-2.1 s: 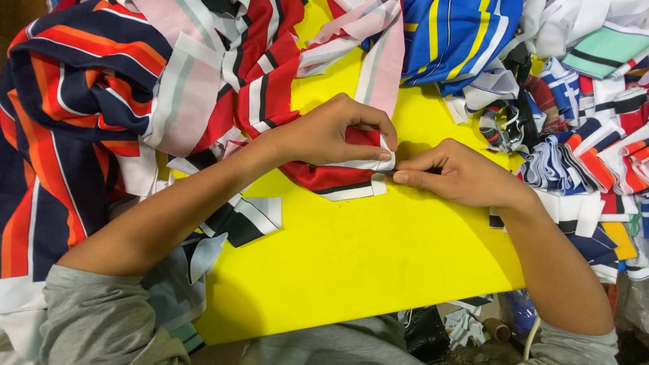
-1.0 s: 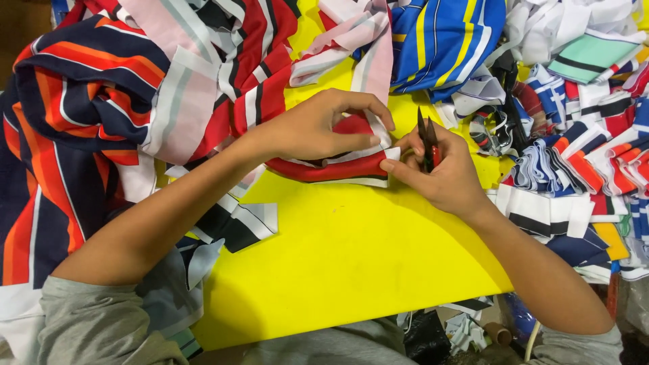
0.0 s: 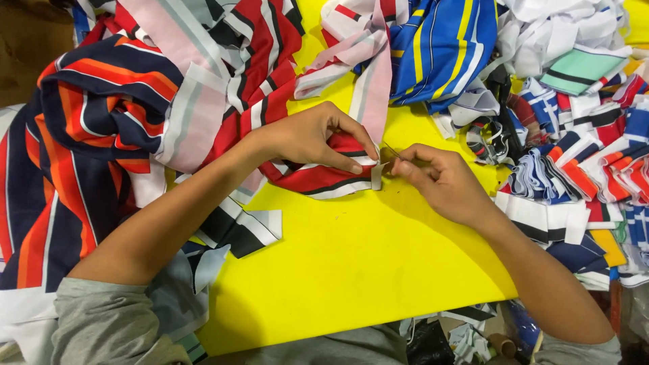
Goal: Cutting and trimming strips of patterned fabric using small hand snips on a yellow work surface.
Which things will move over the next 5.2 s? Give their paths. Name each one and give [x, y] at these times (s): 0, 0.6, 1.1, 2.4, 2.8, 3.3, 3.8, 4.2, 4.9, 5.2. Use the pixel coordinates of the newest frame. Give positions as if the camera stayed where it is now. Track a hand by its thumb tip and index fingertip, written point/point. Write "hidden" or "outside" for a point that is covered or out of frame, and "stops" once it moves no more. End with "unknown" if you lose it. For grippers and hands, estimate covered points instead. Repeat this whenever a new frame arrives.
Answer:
small red-handled thread snips: [408, 162] [404, 178] [397, 181] [399, 186] [407, 179] [395, 185] [393, 186] [397, 185] stops
left hand: [369, 174]/[387, 154] [360, 175]/[384, 154] [359, 179]/[385, 159] [363, 172]/[385, 155] [364, 177]/[388, 159] [362, 184]/[387, 167] [360, 185]/[387, 168] [352, 165]/[379, 164] stops
right hand: [398, 161]/[393, 172] [402, 182]/[386, 167] [396, 186]/[384, 166] [384, 191]/[374, 172] [399, 183]/[384, 168] [383, 187]/[370, 179] [382, 188]/[369, 181] [381, 187]/[368, 181] [383, 186]/[371, 181] [382, 188]/[372, 186]

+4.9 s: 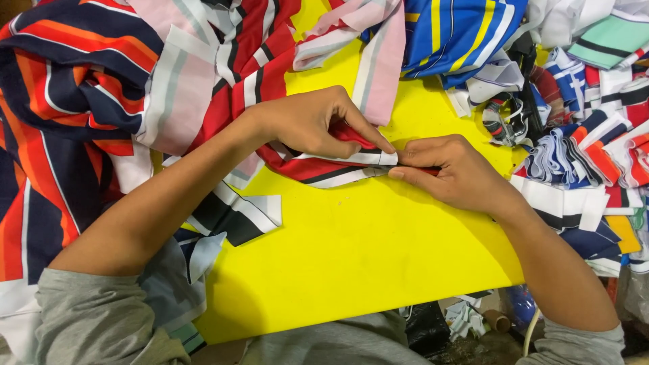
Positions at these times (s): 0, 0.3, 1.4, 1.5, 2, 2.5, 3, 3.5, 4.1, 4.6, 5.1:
small red-handled thread snips: [410, 168] [410, 168] [411, 168] [410, 168] [408, 168] [409, 167] [426, 156] [435, 141] [499, 116] [443, 141] [444, 146]
red fabric strip with black and white stripes: [322, 167] [322, 166] [323, 168] [322, 167] [322, 168] [321, 167] [324, 155] [338, 146] [362, 121] [344, 169] [341, 173]
left hand: [355, 148]/[389, 146] [356, 149]/[390, 146] [356, 149]/[391, 146] [357, 150]/[391, 146] [356, 149]/[390, 146] [357, 149]/[392, 146] [364, 119]/[403, 98] [377, 93]/[401, 92] [291, 125]/[275, 99] [398, 123]/[360, 122] [393, 130]/[402, 129]
right hand: [393, 170]/[379, 164] [391, 172]/[379, 169] [388, 170]/[384, 177] [388, 171]/[386, 178] [388, 170]/[390, 182] [386, 168]/[388, 181] [400, 175]/[398, 146] [403, 146]/[405, 144] [480, 124]/[475, 136] [433, 155]/[424, 159] [419, 154]/[420, 151]

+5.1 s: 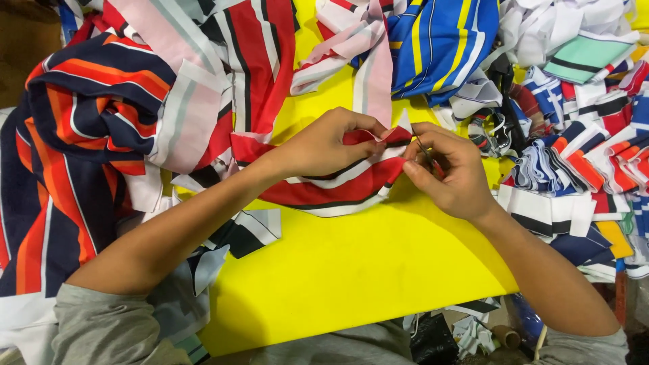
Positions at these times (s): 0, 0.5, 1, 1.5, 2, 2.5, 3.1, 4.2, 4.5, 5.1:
small red-handled thread snips: [428, 157] [428, 153] [419, 156] [418, 168] [410, 165] [406, 169] [411, 166] [409, 171] [417, 170] [416, 145]
red fabric strip with black and white stripes: [335, 185] [329, 186] [324, 182] [320, 182] [318, 183] [315, 183] [314, 185] [316, 186] [316, 187] [320, 175]
left hand: [381, 144]/[390, 143] [389, 162]/[399, 144] [374, 159]/[392, 134] [368, 167]/[395, 135] [367, 173]/[394, 139] [366, 179]/[397, 144] [366, 176]/[396, 142] [365, 183]/[400, 145] [365, 180]/[397, 140] [370, 138]/[395, 96]
right hand: [405, 165]/[407, 163] [402, 154]/[403, 151] [402, 161]/[402, 158] [409, 169]/[396, 166] [405, 169]/[394, 161] [394, 175]/[385, 177] [409, 174]/[396, 166] [392, 177]/[380, 169] [397, 173]/[388, 163] [386, 149]/[400, 156]

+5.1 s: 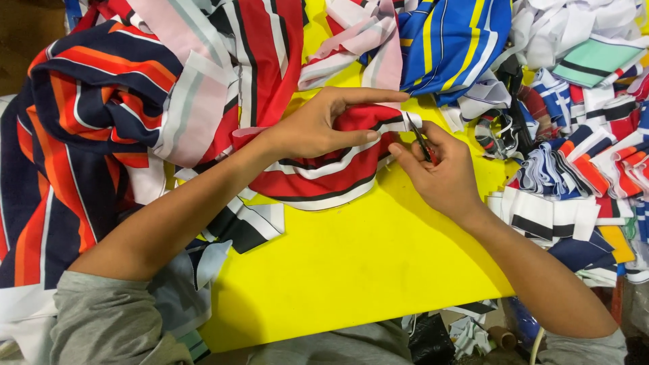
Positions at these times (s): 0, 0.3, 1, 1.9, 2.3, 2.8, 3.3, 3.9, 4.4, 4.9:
small red-handled thread snips: [423, 143] [426, 146] [425, 159] [412, 174] stops
red fabric strip with black and white stripes: [327, 172] [329, 176] [323, 178] [325, 188] stops
left hand: [378, 136]/[406, 94] [384, 138]/[405, 95] [378, 158]/[401, 129] [371, 183]/[404, 149] [369, 186]/[404, 155] stops
right hand: [393, 147]/[407, 154] [394, 151]/[398, 148] [425, 163]/[410, 154] [399, 180]/[388, 167] stops

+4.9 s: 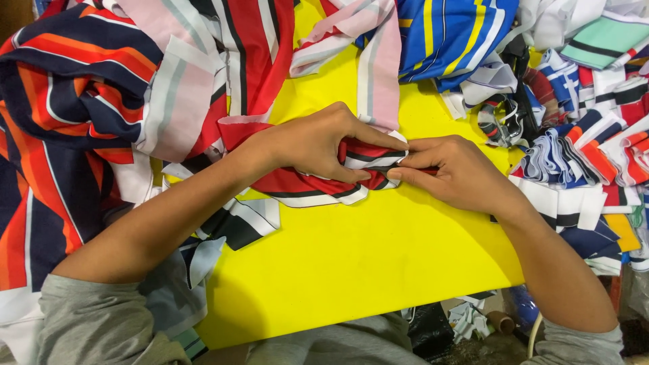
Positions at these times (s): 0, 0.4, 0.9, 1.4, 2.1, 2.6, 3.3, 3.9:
small red-handled thread snips: [416, 169] [416, 171] [417, 169] [415, 173] [414, 169] [414, 170] [414, 168] [417, 149]
red fabric strip with black and white stripes: [319, 184] [319, 184] [321, 183] [319, 185] [319, 183] [319, 184] [321, 184] [327, 168]
left hand: [369, 182]/[407, 146] [368, 183]/[408, 146] [367, 185]/[408, 145] [367, 185]/[409, 144] [371, 186]/[410, 144] [371, 183]/[410, 140] [373, 178]/[413, 133] [375, 128]/[406, 79]
right hand: [396, 175]/[386, 163] [392, 178]/[382, 167] [392, 179]/[383, 169] [392, 181]/[382, 169] [391, 179]/[382, 168] [392, 178]/[382, 167] [394, 175]/[384, 163] [389, 151]/[386, 129]

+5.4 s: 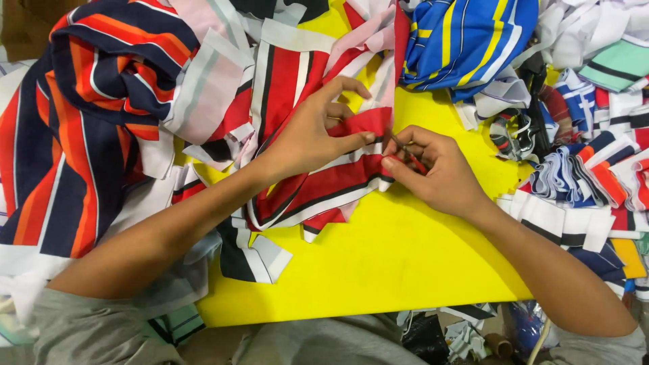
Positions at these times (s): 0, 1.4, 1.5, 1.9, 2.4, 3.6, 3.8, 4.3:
small red-handled thread snips: [408, 156] [408, 159] [416, 156] [397, 181] [391, 180] [385, 182] stops
red fabric strip with black and white stripes: [322, 178] [312, 185] [313, 183] [310, 185] [309, 189] stops
left hand: [366, 137]/[366, 96] [355, 167]/[378, 133] [353, 169]/[376, 129] [349, 181]/[376, 139] [344, 185]/[374, 147] stops
right hand: [385, 162]/[386, 154] [394, 165]/[391, 157] [404, 162]/[398, 151] [396, 191]/[380, 169] [381, 190]/[376, 173] [376, 193]/[370, 180] stops

